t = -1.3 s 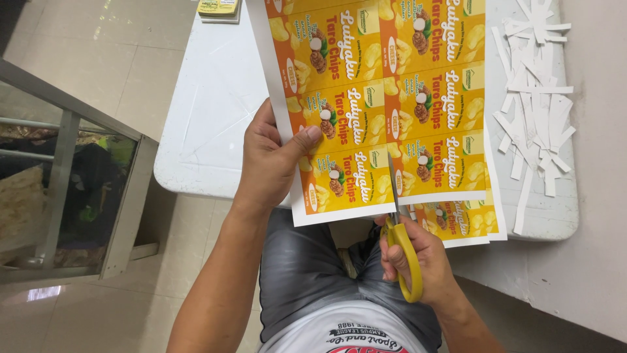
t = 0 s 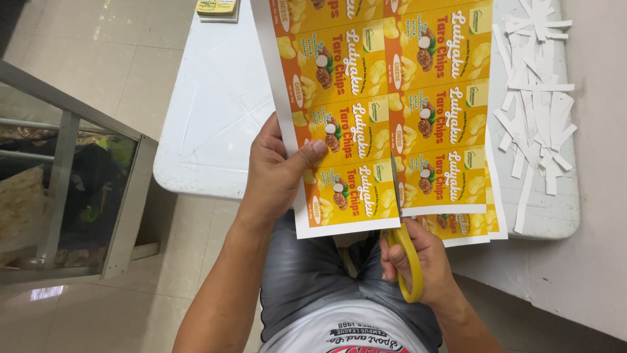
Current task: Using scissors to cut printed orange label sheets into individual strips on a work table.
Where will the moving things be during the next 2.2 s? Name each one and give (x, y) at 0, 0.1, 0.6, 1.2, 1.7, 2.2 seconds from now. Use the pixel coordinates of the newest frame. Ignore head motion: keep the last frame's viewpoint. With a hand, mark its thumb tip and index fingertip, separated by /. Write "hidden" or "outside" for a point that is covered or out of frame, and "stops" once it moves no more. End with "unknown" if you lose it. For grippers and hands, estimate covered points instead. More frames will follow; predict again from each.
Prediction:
left hand: (325, 145)/(313, 116) (325, 145)/(313, 115) (323, 147)/(308, 116) (329, 161)/(318, 123) stops
right hand: (391, 250)/(384, 243) (390, 249)/(384, 247) (385, 244)/(410, 234) (401, 244)/(382, 213) (393, 235)/(382, 214) (391, 238)/(382, 211)

